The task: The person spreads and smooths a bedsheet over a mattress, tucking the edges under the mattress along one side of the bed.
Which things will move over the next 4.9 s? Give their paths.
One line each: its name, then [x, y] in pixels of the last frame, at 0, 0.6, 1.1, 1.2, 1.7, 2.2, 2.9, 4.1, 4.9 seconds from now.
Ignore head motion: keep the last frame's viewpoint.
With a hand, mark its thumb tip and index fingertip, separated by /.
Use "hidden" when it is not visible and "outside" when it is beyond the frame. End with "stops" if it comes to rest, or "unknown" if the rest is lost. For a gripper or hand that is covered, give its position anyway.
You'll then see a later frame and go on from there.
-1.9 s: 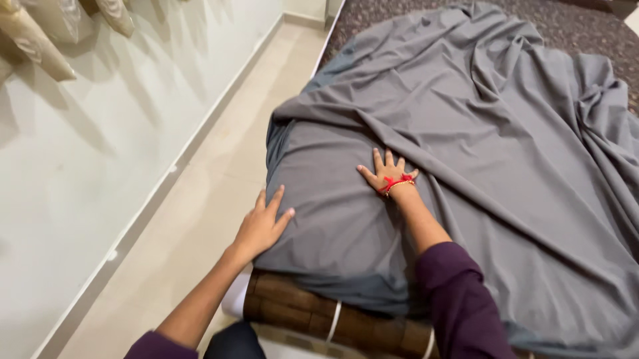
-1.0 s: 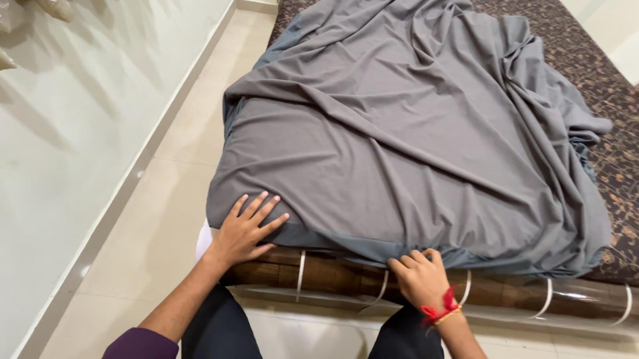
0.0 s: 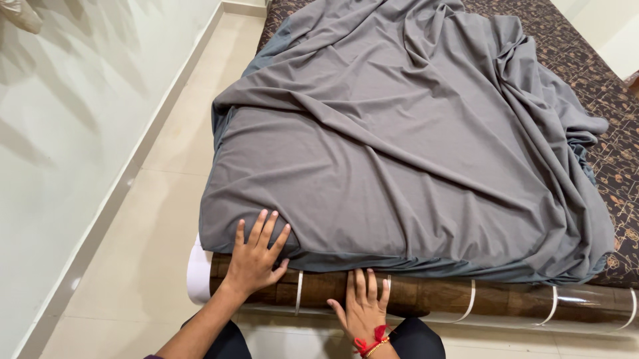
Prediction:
grey fitted bedsheet: [404, 130] [401, 129] [401, 130] [403, 131] [408, 140] [394, 133] [386, 128] [396, 119] [397, 108]
left hand: [285, 259]/[288, 225] [291, 260]/[297, 227] [294, 242]/[303, 231] [292, 247]/[303, 231] [255, 242]/[279, 222] [223, 235]/[255, 214] [204, 222]/[230, 212] [252, 149]/[241, 128] [240, 83]/[243, 80]
right hand: [329, 299]/[354, 271] [342, 299]/[364, 273] [337, 268]/[360, 276] [340, 273]/[363, 274] [276, 299]/[294, 257] [267, 284]/[286, 252] [236, 277]/[246, 253] [360, 184]/[375, 160] [376, 141]/[388, 126]

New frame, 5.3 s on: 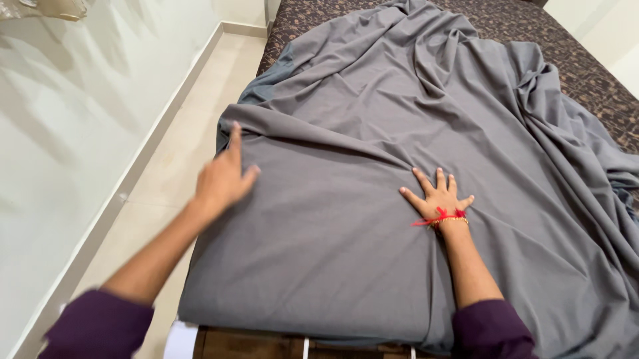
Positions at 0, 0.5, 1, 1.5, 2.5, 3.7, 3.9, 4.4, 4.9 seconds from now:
grey fitted bedsheet: [414, 155] [420, 162] [427, 181] [451, 190] [448, 190] [456, 180] [460, 184] [471, 192] [462, 178]
left hand: [256, 172]/[234, 130] [294, 229]/[278, 187] [318, 296]/[313, 258] [338, 354]/[364, 319] outside/[432, 323] [481, 357]/[517, 329] [489, 358]/[531, 337] [483, 341]/[517, 328] outside/[508, 303]
right hand: [401, 191]/[417, 169] [437, 297]/[450, 255] [471, 357]/[482, 350] outside outside outside outside [592, 355]/[618, 324] [630, 313]/outside

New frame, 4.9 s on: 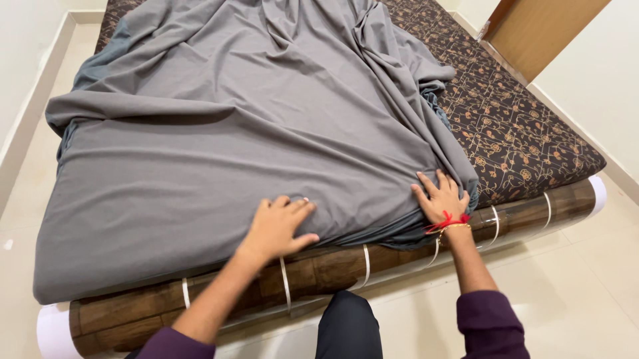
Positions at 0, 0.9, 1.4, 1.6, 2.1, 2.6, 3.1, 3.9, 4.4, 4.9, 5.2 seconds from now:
grey fitted bedsheet: [260, 118] [272, 112] [273, 114] [277, 115] [262, 116] [265, 116] [278, 116] [278, 118] [269, 118] [260, 119] [262, 119]
left hand: [315, 241]/[311, 204] [304, 226]/[294, 185] [302, 227]/[292, 184] [302, 226]/[292, 183] [312, 224]/[301, 180] [306, 226]/[293, 184] [295, 232]/[311, 208] [307, 239]/[318, 210] [307, 225]/[310, 216] [303, 239]/[309, 207] [296, 230]/[313, 208]
right hand: [412, 188]/[421, 171] [387, 167]/[393, 145] [404, 153]/[418, 130] [402, 151]/[416, 130] [356, 256]/[352, 242] [346, 263]/[352, 234] [347, 244]/[350, 233] [384, 228]/[382, 223] [364, 242]/[376, 234] [362, 244]/[362, 233] [353, 243]/[342, 229]

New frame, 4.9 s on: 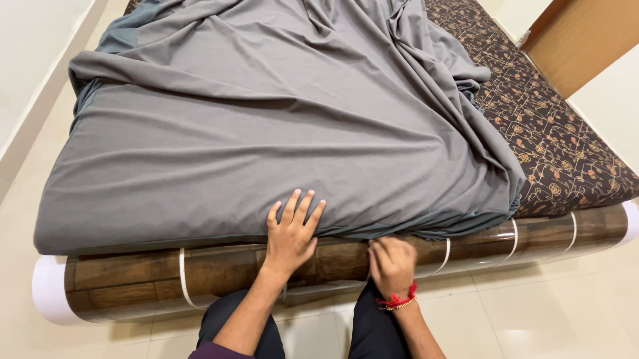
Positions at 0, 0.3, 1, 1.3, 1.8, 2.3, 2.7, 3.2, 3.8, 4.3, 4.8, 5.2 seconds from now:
grey fitted bedsheet: [285, 106] [287, 105] [293, 107] [297, 105] [302, 106] [291, 108] [298, 108] [283, 109] [289, 107] [276, 117] [273, 105] [283, 108]
left hand: [312, 235]/[322, 203] [305, 224]/[326, 204] [323, 239]/[326, 208] [327, 244]/[328, 210] [316, 232]/[328, 204] [322, 218]/[332, 209] [322, 219]/[331, 209] [301, 224]/[315, 201] [267, 232]/[284, 210] [217, 241]/[221, 209] [152, 212]/[139, 189] [100, 195]/[66, 168]
right hand: [371, 250]/[374, 238] [363, 247]/[353, 231] [361, 245]/[358, 236] [399, 248]/[392, 238] [384, 243]/[385, 237] [358, 256]/[371, 242] [355, 248]/[376, 241] [324, 267]/[336, 235] [319, 255]/[328, 235] [238, 283]/[260, 243] [245, 215]/[252, 180] [273, 214]/[287, 170]

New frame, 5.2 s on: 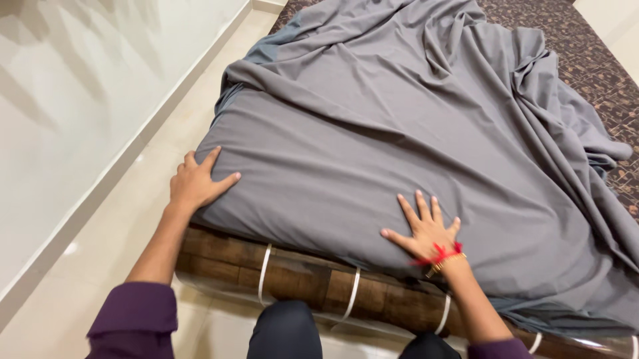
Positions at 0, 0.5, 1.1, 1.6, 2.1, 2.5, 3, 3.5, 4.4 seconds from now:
grey fitted bedsheet: [419, 140] [415, 135] [410, 124] [414, 124] [412, 134] [417, 131] [423, 128] [460, 136] [486, 152]
left hand: [238, 179]/[217, 149] [243, 150]/[226, 125] [254, 118]/[253, 99] [260, 123]/[251, 106] [269, 182]/[257, 154] [279, 179]/[264, 150] [424, 220]/[412, 186] [419, 206]/[413, 177] [542, 250]/[522, 214]
right hand: [382, 238]/[401, 198] [368, 160]/[380, 135] [378, 125]/[392, 103] [327, 175]/[331, 147] [366, 232]/[369, 199] [500, 253]/[517, 232] [517, 239]/[532, 215] outside outside

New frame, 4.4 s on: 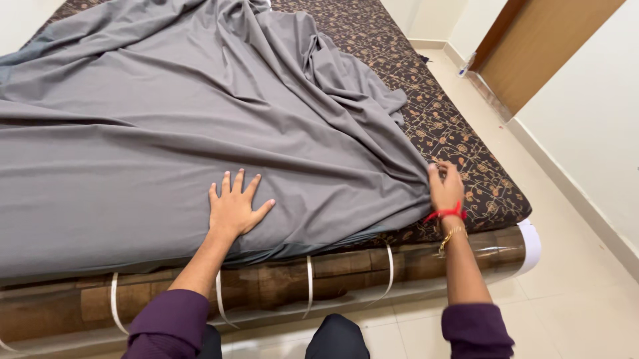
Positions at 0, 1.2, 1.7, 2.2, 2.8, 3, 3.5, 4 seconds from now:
grey fitted bedsheet: [195, 125] [199, 121] [219, 114] [231, 107] [242, 112] [243, 113] [269, 127] [301, 133]
left hand: [272, 203]/[257, 174] [282, 195]/[266, 166] [289, 202]/[278, 173] [290, 209]/[276, 179] [337, 173]/[345, 170] [338, 179]/[348, 176] [344, 188]/[342, 176] [355, 209]/[352, 179]
right hand: [423, 173]/[437, 172] [316, 133]/[324, 121] [387, 217]/[415, 211] [427, 223]/[428, 218] [404, 194]/[416, 198] [386, 175]/[427, 175] [528, 204]/[525, 194] [534, 210]/[529, 200]

